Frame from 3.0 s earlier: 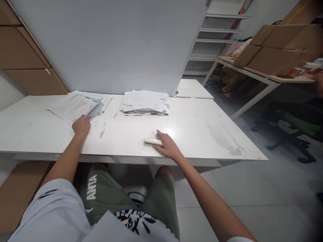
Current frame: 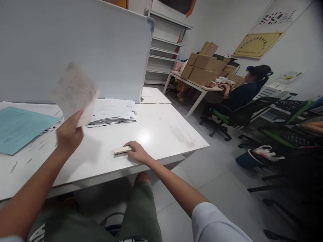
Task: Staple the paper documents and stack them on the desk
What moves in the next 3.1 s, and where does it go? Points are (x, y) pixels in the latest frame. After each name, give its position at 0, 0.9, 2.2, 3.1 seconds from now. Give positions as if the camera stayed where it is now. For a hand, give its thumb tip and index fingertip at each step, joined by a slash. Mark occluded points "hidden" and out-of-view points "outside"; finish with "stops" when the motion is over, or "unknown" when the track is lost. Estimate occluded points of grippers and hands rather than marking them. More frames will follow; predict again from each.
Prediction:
cream stapler: (122, 151) (124, 151) (124, 157) (126, 157)
white handwritten document: (76, 94) (109, 111) (106, 117) (106, 117)
teal-covered document: (23, 128) (23, 128) (54, 151) (88, 160)
left hand: (79, 126)/(82, 108) (125, 118)/(122, 107) (53, 149)/(41, 140) (48, 185)/(35, 174)
right hand: (130, 152)/(123, 148) (132, 153)/(125, 150) (133, 158)/(128, 154) (90, 197)/(86, 180)

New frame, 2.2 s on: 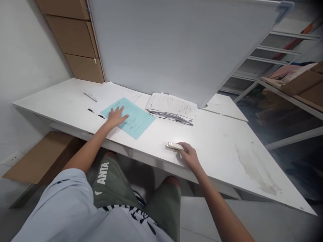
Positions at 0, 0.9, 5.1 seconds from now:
teal-covered document: (128, 117) (148, 134) (140, 140)
left hand: (129, 116)/(123, 107) (123, 136)/(117, 126) (103, 144)/(106, 146)
right hand: (181, 151)/(176, 145) (141, 159)/(142, 147) (175, 180)/(171, 180)

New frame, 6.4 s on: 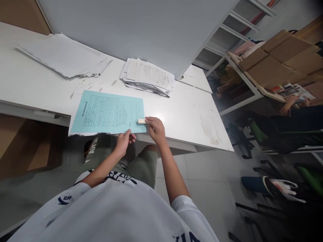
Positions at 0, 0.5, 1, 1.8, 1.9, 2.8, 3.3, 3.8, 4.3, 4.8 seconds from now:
cream stapler: (143, 122) (140, 122) (147, 116) stops
teal-covered document: (109, 113) (93, 117) (110, 48) (154, 69) (154, 70) (150, 76) stops
white printed document with QR code: (62, 56) (62, 56) (62, 56) hidden hidden (52, 57) (10, 62) (18, 63) (23, 62) (91, 99)
left hand: (131, 128)/(133, 137) (116, 127)/(118, 134) (124, 54)/(122, 49) (168, 85)/(164, 90) (163, 85)/(163, 86) (80, 69)/(65, 67) (58, 70)/(40, 72) (61, 71)/(48, 71) (63, 74)/(64, 74) (72, 90)/(73, 85)
right hand: (150, 125)/(143, 121) (149, 127)/(143, 121) (152, 113)/(153, 104) (153, 108)/(153, 103) (153, 108)/(152, 103) (155, 111)/(152, 109) (155, 112)/(152, 111) (155, 113)/(152, 112) stops

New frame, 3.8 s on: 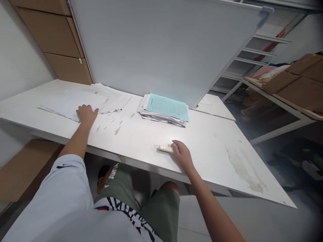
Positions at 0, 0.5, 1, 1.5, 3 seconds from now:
white printed document with QR code: (73, 104) (75, 105) (110, 131) (93, 128) (109, 160)
left hand: (98, 108)/(90, 109) (99, 111)/(99, 110) (103, 123)/(104, 118) (83, 122)/(82, 122) (65, 164)/(67, 161)
right hand: (174, 145)/(171, 143) (174, 145)/(171, 143) (174, 146)/(171, 145) (174, 147)/(172, 146) (145, 167)/(135, 159)

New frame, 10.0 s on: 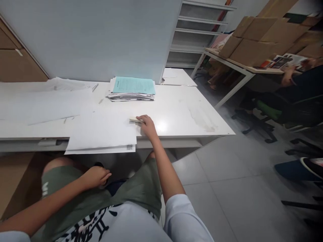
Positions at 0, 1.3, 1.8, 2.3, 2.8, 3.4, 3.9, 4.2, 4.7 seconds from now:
white printed document with QR code: (102, 131) (102, 127) (96, 126) (93, 123) (145, 36) (129, 83) (125, 84) (129, 85) (131, 83)
right hand: (144, 124)/(135, 118) (139, 125)/(131, 122) (139, 126)/(131, 121) (141, 126)/(132, 119) (135, 122)/(132, 114) stops

